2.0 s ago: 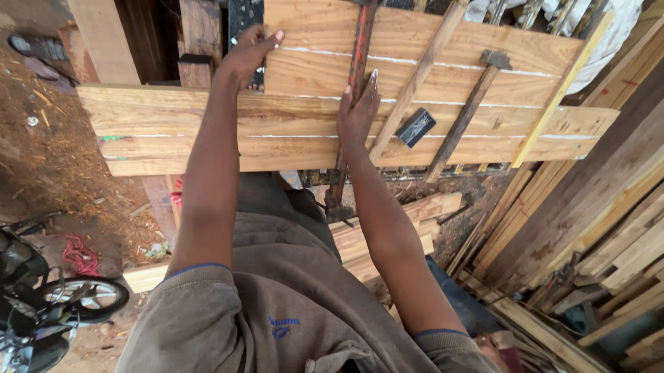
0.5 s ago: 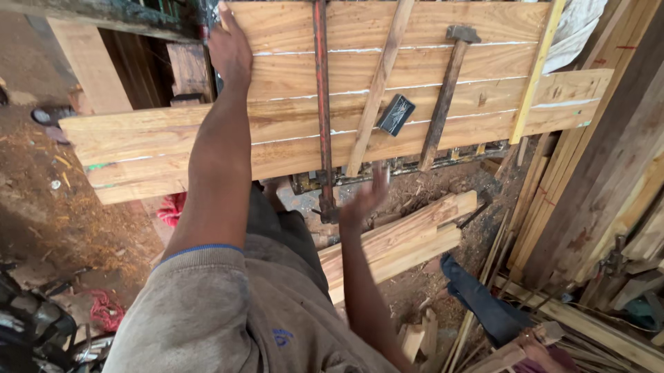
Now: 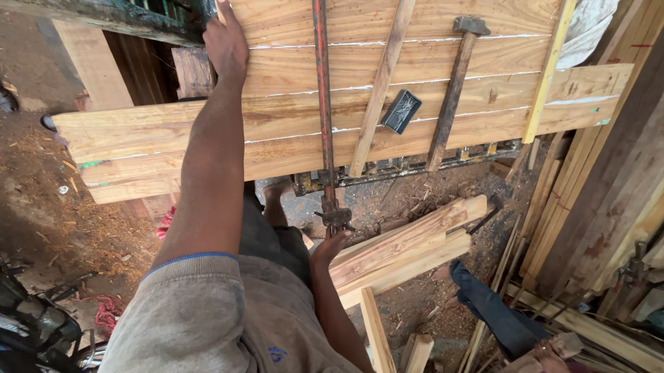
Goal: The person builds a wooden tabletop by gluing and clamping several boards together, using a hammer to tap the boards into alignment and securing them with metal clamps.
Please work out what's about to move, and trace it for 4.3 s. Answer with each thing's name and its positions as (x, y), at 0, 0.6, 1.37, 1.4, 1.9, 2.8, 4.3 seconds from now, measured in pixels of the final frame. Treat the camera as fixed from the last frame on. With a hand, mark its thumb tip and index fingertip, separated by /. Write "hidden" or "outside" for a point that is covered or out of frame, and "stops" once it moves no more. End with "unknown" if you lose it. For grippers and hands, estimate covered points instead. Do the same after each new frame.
red metal bar clamp: (325, 98) (327, 104) (331, 105) (330, 105) (329, 107) (336, 98) (350, 106)
left hand: (221, 0)/(223, 22) (221, 5)/(224, 23) (227, 23)/(244, 46) (227, 24)/(244, 47) (221, 29)/(236, 44) (303, 180)/(298, 176) (339, 199)/(349, 200)
right hand: (350, 233)/(345, 224) (357, 205)/(336, 199) (336, 202)/(328, 197) (336, 202)/(327, 198) (333, 197)/(318, 201) (345, 198)/(339, 193) (338, 83)/(353, 62)

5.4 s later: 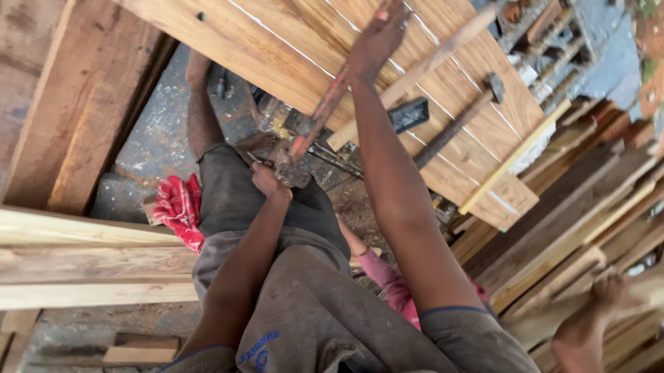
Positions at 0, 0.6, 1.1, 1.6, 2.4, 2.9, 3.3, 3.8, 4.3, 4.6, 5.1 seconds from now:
red metal bar clamp: (338, 87) (355, 51) outside stops
pale brown wooden strip: (415, 76) (415, 76) (405, 49) outside outside outside outside outside outside outside outside
small metal nails: hidden hidden hidden hidden hidden hidden hidden (388, 79) (386, 75) (394, 72) (283, 75)
left hand: (254, 161)/(267, 160) (264, 145)/(283, 146) (212, 92)/(215, 96) (290, 28)/(284, 17) outside outside outside outside outside outside (281, 58)/(295, 69)
right hand: (379, 17)/(401, 6) (421, 143)/(442, 146) (340, 95)/(365, 96) (248, 71)/(277, 66) (283, 104)/(303, 106) (371, 82)/(388, 75) (383, 77)/(387, 72) (380, 75)/(393, 78) (377, 73)/(391, 76) (375, 66)/(390, 72) (292, 83)/(309, 75)

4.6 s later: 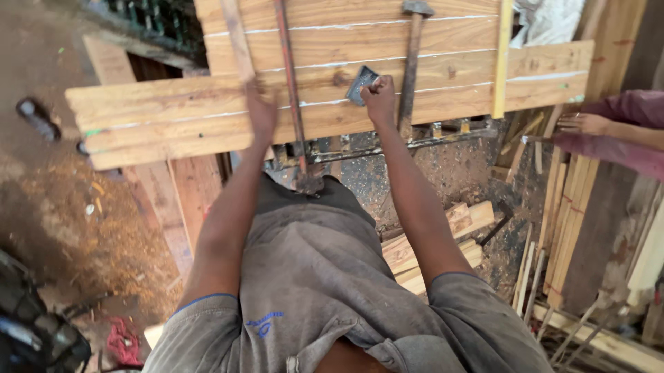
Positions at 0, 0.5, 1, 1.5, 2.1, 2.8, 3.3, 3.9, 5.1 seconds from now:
pale brown wooden strip: (245, 64) (255, 67) (255, 67) (255, 67) (255, 67) (255, 67) (255, 67) (259, 83) (251, 85)
wooden-handled hammer: (411, 68) (411, 68) (421, 69) (428, 64) (425, 65) (427, 103) (361, 106) (385, 132) (340, 161)
small metal nails: (375, 82) (299, 147) (301, 137) (306, 134) (278, 126) (259, 83) hidden hidden hidden
left hand: (278, 89)/(264, 81) (294, 136)/(307, 135) (302, 132)/(309, 125) (307, 132)/(308, 125) (286, 121)/(280, 120) (257, 79)/(261, 78) (234, 27)/(229, 15) (260, 115)/(268, 107) (254, 122)/(260, 118)
right hand: (359, 89)/(372, 84) (305, 149)/(311, 136) (400, 118)/(408, 116) (405, 108)/(413, 104) (410, 105)/(419, 98) (387, 158)/(394, 151) (322, 167)/(330, 159) (309, 176)/(322, 172) (299, 209)/(311, 207)

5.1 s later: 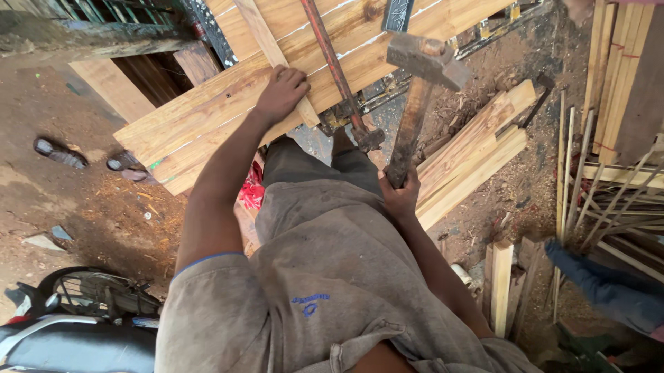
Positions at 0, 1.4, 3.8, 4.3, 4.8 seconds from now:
pale brown wooden strip: (271, 48) (289, 63) (292, 59) (270, 35) (245, 2)
wooden-handled hammer: (414, 112) (351, 134) (376, 126) (380, 159) (420, 174)
left hand: (300, 94)/(305, 88) (312, 104)/(309, 103) (280, 55)/(280, 50) (305, 43)/(300, 37) (410, 16)/(411, 10)
right hand: (381, 174)/(392, 168) (369, 190)/(374, 167) (374, 189)/(385, 170) (379, 205)/(389, 188) (398, 218)/(415, 203)

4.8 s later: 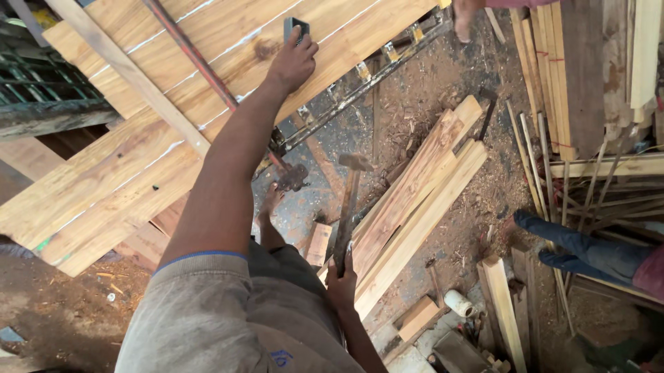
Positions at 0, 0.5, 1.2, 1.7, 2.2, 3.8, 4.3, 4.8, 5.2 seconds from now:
pale brown wooden strip: (133, 77) (133, 77) (176, 115) (171, 124) (171, 128) hidden (173, 116) (157, 91) (157, 91)
wooden-handled hammer: (348, 212) (347, 218) (322, 189) (235, 180) (237, 181) (244, 178) (243, 175) (332, 171) (382, 157)
left hand: (305, 65)/(306, 60) (302, 67)/(303, 63) (200, 146)/(194, 144) stops
right hand: (331, 262)/(349, 243) (335, 267)/(352, 249) (324, 248)/(331, 230) (271, 234)/(271, 209) (269, 229)/(269, 202) (273, 227)/(275, 205) (270, 225)/(274, 202) (325, 225)/(335, 204) (376, 207)/(390, 187)

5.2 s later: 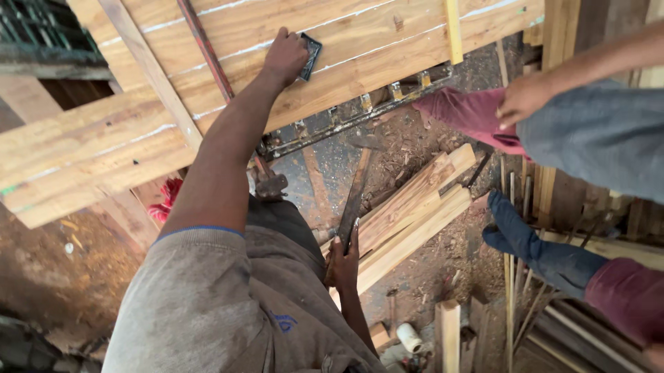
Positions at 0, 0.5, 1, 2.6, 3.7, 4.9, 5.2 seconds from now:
pale brown wooden strip: (150, 67) (150, 67) (148, 92) (161, 90) (175, 87) (122, 45) (122, 45)
wooden-handled hammer: (356, 192) (343, 179) (218, 164) (241, 154) (250, 157) (341, 178) (342, 186)
left hand: (298, 61)/(297, 61) (207, 98)/(200, 96) (177, 119)/(171, 114) (153, 79)/(160, 71) (165, 70)/(170, 67) (287, 47)/(285, 48) (289, 59)/(286, 58)
right hand: (336, 239)/(355, 222) (328, 232)/(344, 212) (226, 236)/(244, 204) (233, 214)/(259, 196) (247, 216)/(258, 200) (313, 230)/(328, 218) (316, 228)/(332, 218)

